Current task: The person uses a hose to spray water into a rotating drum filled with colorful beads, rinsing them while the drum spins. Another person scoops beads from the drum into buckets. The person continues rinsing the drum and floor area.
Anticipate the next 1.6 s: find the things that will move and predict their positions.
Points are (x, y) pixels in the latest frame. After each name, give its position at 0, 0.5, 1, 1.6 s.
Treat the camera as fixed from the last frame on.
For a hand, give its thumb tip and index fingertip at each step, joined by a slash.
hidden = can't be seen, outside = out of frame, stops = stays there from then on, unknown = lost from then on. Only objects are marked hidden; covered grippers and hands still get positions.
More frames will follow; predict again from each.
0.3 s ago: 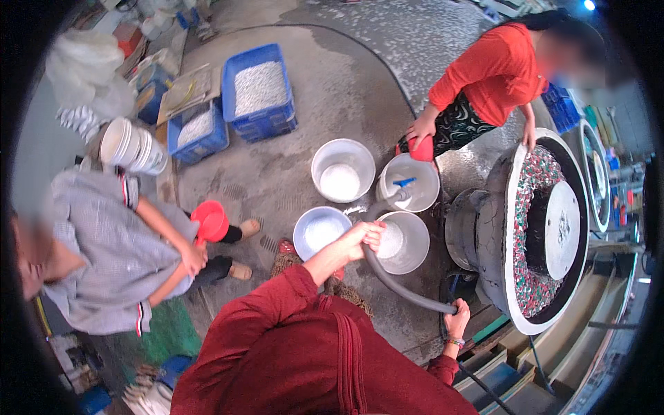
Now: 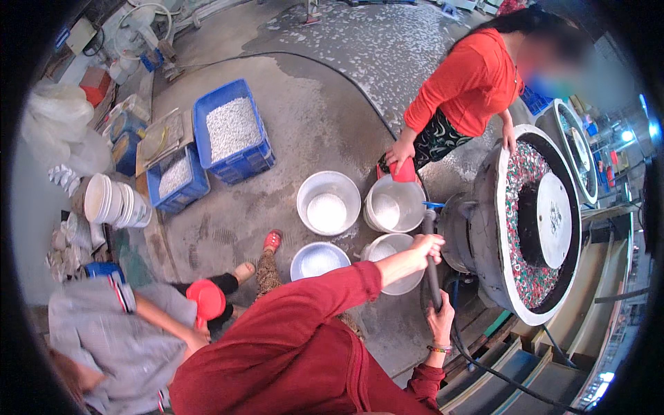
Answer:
dark gray hose with blue valve: (433, 275) (432, 221) (459, 194) (497, 106)
left hand: (442, 241)/(439, 238) (384, 190)/(392, 200) (184, 164)/(188, 163) (277, 120)/(281, 122)
right hand: (435, 306)/(440, 297) (437, 263)/(451, 251) (465, 231)/(474, 224) (525, 130)/(529, 126)

